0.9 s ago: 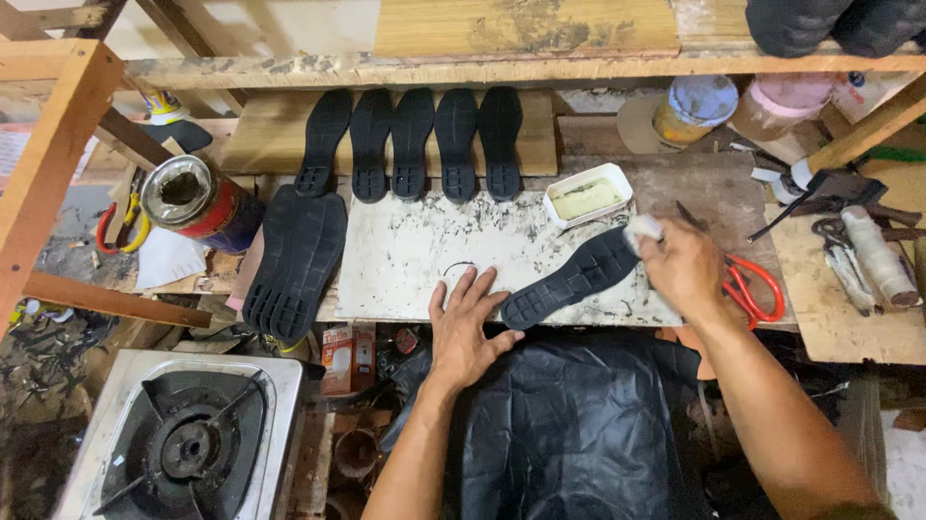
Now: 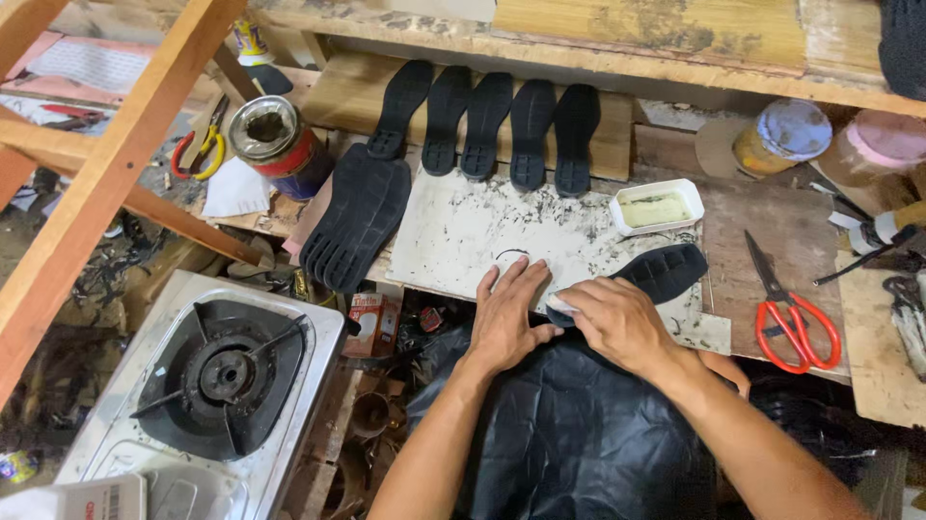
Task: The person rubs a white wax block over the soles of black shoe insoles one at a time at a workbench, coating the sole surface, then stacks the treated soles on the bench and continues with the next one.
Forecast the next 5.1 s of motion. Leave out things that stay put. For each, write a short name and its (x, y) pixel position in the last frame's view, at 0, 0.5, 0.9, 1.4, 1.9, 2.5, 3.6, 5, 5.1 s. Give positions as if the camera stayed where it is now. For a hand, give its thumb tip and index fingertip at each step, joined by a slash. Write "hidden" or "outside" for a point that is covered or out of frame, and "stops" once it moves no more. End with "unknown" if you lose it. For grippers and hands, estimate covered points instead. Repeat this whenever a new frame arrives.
white wax block: (560, 302) (573, 322) (587, 316) (613, 307) (661, 289) (606, 313) (622, 401) (600, 388) (598, 387)
black shoe sole: (634, 285) (635, 284) (632, 284) (632, 286) (634, 293) (600, 327) (600, 337) (577, 138) (577, 138)
left hand: (557, 337)/(545, 271) (553, 335)/(550, 286) (557, 336)/(553, 292) (566, 341)/(553, 291) (575, 356)/(566, 313) (527, 377)/(529, 352) (522, 379)/(528, 348) (454, 240)/(445, 213) (395, 256)/(379, 223)
right hand: (574, 314)/(562, 295) (595, 326)/(567, 315) (600, 328)/(592, 308) (613, 313)/(615, 298) (654, 300)/(664, 284) (616, 318)/(612, 300) (623, 409)/(628, 395) (602, 396)/(609, 379) (599, 395)/(605, 377)

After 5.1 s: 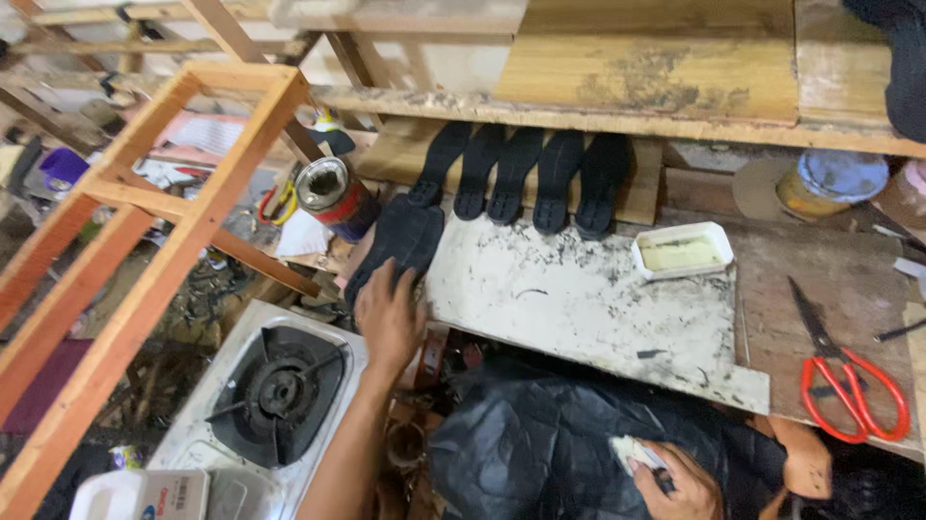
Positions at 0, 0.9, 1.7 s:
white wax block: (634, 454) (665, 459) (670, 314)
black shoe sole: (401, 253) (606, 335) (617, 357)
left hand: (421, 303)/(407, 273) (552, 383)/(551, 342) (563, 401)/(559, 350)
right hand: (635, 462)/(642, 443) (660, 472)/(662, 456) (677, 325)/(673, 305)

